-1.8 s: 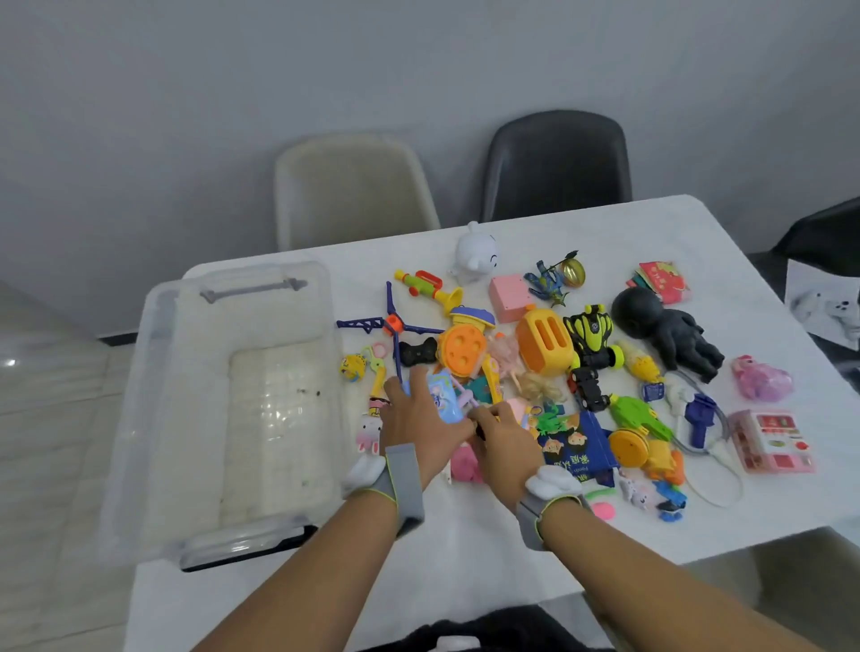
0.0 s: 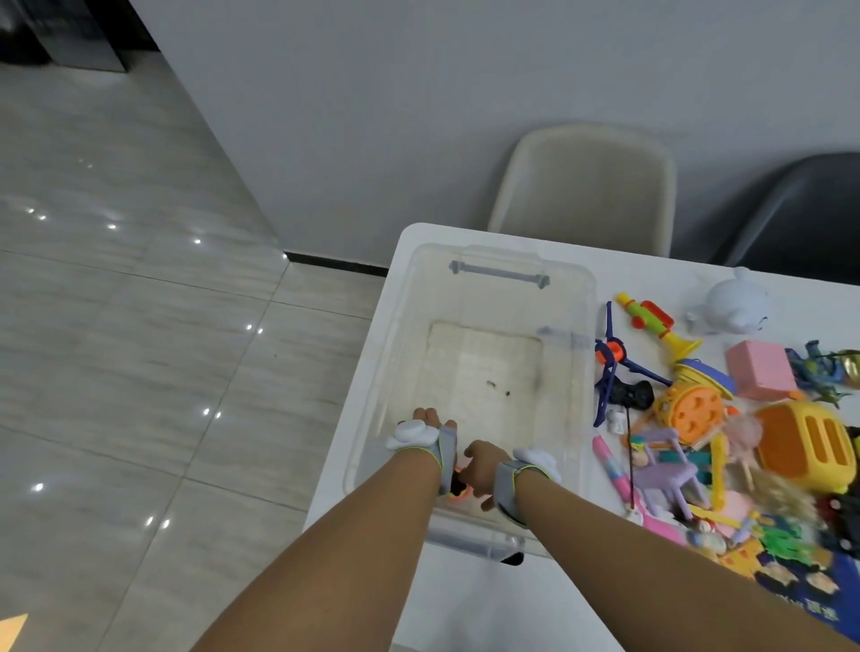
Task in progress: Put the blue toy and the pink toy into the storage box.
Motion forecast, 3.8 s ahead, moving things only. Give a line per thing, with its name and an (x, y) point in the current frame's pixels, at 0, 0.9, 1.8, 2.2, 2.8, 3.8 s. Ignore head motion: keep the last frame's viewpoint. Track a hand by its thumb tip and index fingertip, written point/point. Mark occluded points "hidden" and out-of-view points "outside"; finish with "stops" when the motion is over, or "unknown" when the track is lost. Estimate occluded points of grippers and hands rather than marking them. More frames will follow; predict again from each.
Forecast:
white rabbit toy: (558, 451) (558, 451) (558, 451) (570, 438) (590, 416) (532, 306)
pink winged toy wand: (650, 522) (650, 522) (650, 522) (597, 443) (638, 463) (628, 384)
left hand: (439, 452)/(439, 428) (669, 412)/(696, 371) (606, 457)/(566, 437) unknown
right hand: (459, 474)/(472, 464) (702, 394)/(685, 388) (631, 460)/(619, 452) (615, 446)/(618, 444) (633, 417)/(645, 409) (657, 286)/(636, 301)

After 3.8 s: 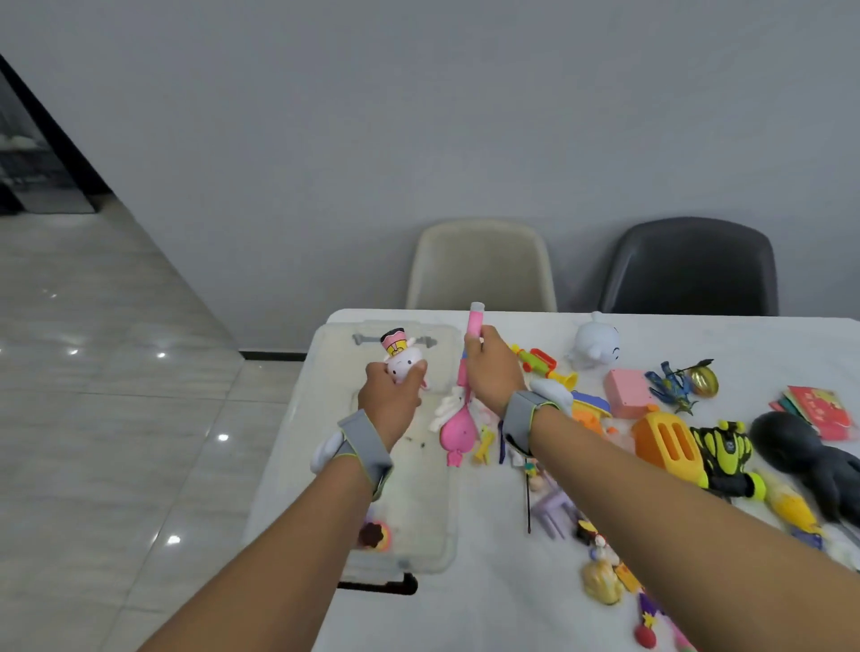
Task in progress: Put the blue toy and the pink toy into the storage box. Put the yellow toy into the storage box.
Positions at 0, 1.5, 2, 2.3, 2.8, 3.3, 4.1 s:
white rabbit toy: (402, 356) (385, 450) (401, 477) (411, 494) (430, 528) stops
pink winged toy wand: (462, 403) (399, 499) stops
small yellow rattle toy bunch: (484, 445) (484, 445) (484, 445) (484, 445) (484, 445) (479, 413) (478, 434)
left hand: (421, 362)/(403, 374) (387, 456)/(360, 450) unknown
right hand: (474, 327)/(472, 342) (409, 444)/(418, 438) (424, 386)/(415, 372) (487, 399)/(478, 384) (474, 450)/(491, 426) (469, 437)/(470, 418) (479, 446)/(478, 425)

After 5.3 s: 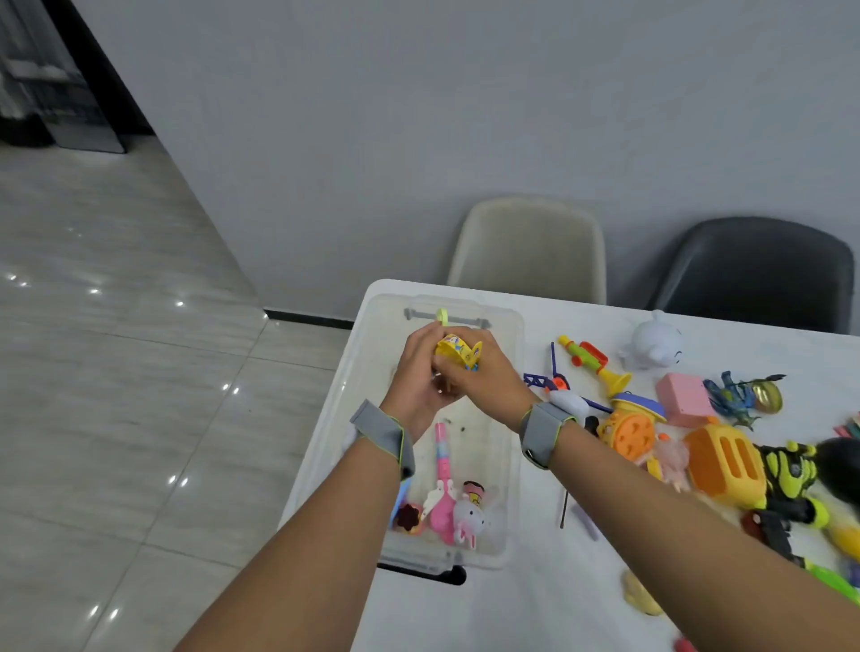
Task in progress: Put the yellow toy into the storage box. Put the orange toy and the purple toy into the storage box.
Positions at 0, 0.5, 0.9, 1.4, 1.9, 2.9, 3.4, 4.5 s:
small yellow rattle toy bunch: (457, 350) (424, 385) (427, 388) (423, 382) (413, 378) (405, 388) stops
left hand: (446, 327)/(450, 326) (420, 362)/(427, 372) (418, 382)/(418, 391) (417, 382)/(405, 375) (407, 390)/(400, 400) (460, 351)/(460, 348) (578, 357)/(575, 346) (576, 468)/(573, 438)
right hand: (441, 359)/(435, 347) (421, 371)/(421, 379) (422, 395)/(425, 390) (431, 383)/(446, 372) (425, 376)/(442, 367) (480, 336)/(467, 323) (637, 372)/(624, 361) (606, 492)/(601, 457)

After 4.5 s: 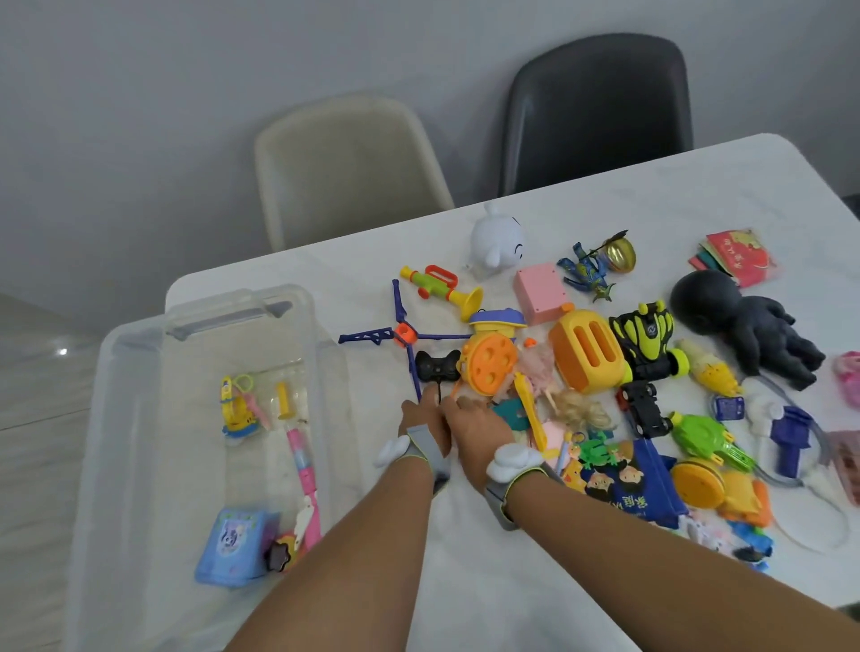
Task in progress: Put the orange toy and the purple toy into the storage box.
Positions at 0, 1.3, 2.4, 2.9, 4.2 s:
orange two-pronged toy: hidden hidden (442, 412) (371, 370) (239, 471)
purple toy chair: hidden (476, 405) (480, 436) (435, 388) (254, 395)
left hand: (440, 421)/(434, 387) (440, 410)/(435, 416) (437, 434)/(430, 432) (410, 390)/(399, 402) (250, 487)/(245, 481)
right hand: (466, 443)/(454, 406) (455, 420)/(454, 420) (484, 385)/(503, 405) (457, 321)/(483, 345) (266, 397)/(282, 385)

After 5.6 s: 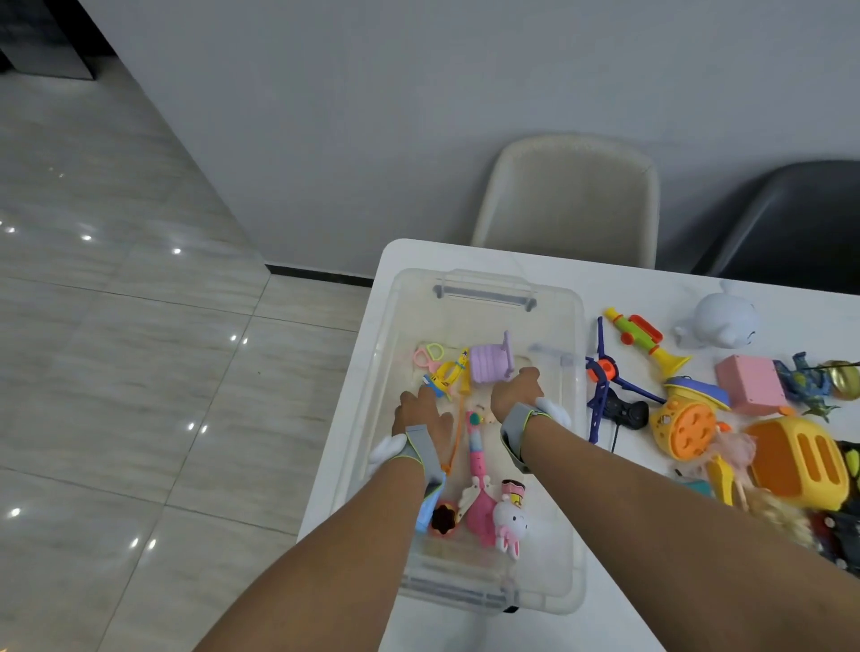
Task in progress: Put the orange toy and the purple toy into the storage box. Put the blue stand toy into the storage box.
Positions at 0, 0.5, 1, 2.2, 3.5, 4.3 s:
blue four-legged stand with orange hub: (603, 370) (603, 370) (603, 370) (601, 362) (692, 336) (526, 376)
black remote control with antenna: (623, 410) (623, 410) (623, 410) (605, 418) (732, 402) (612, 379)
left hand: (445, 411)/(432, 393) (530, 365)/(506, 354) (655, 374)/(660, 354) (613, 374)/(607, 355) (683, 354)/(709, 324) (530, 394)/(521, 352)
right hand: (511, 382)/(525, 378) (554, 347)/(558, 337) (679, 399)/(674, 386) (616, 416)/(616, 408) (712, 415)/(743, 378) (599, 398)/(621, 349)

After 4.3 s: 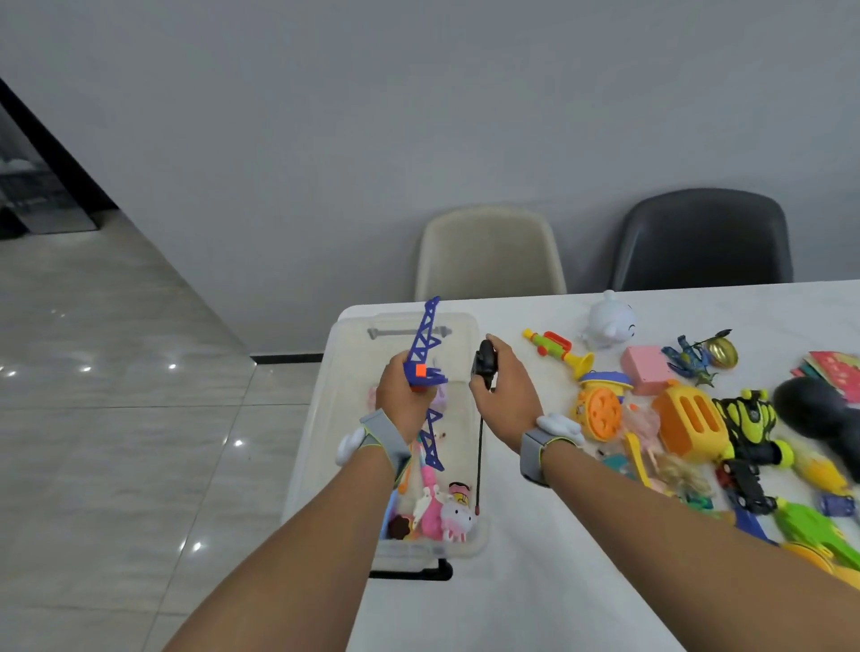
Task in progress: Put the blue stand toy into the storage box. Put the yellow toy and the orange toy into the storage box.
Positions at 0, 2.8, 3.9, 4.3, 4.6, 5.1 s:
blue four-legged stand with orange hub: (422, 372) (406, 431) (419, 417) stops
black remote control with antenna: (485, 363) hidden (456, 404) stops
round orange toy: (599, 411) (599, 411) (599, 411) (590, 412) (587, 427) (590, 432)
left hand: (431, 388)/(419, 357) (451, 408)/(453, 408) (591, 359)/(599, 348) (620, 375)/(621, 361) (616, 376)/(610, 364) (624, 375)/(595, 362)
right hand: (475, 378)/(486, 339) (449, 363)/(459, 336) (595, 405)/(617, 378) (573, 429)/(590, 388) (594, 439)/(593, 422) (595, 444)/(592, 417)

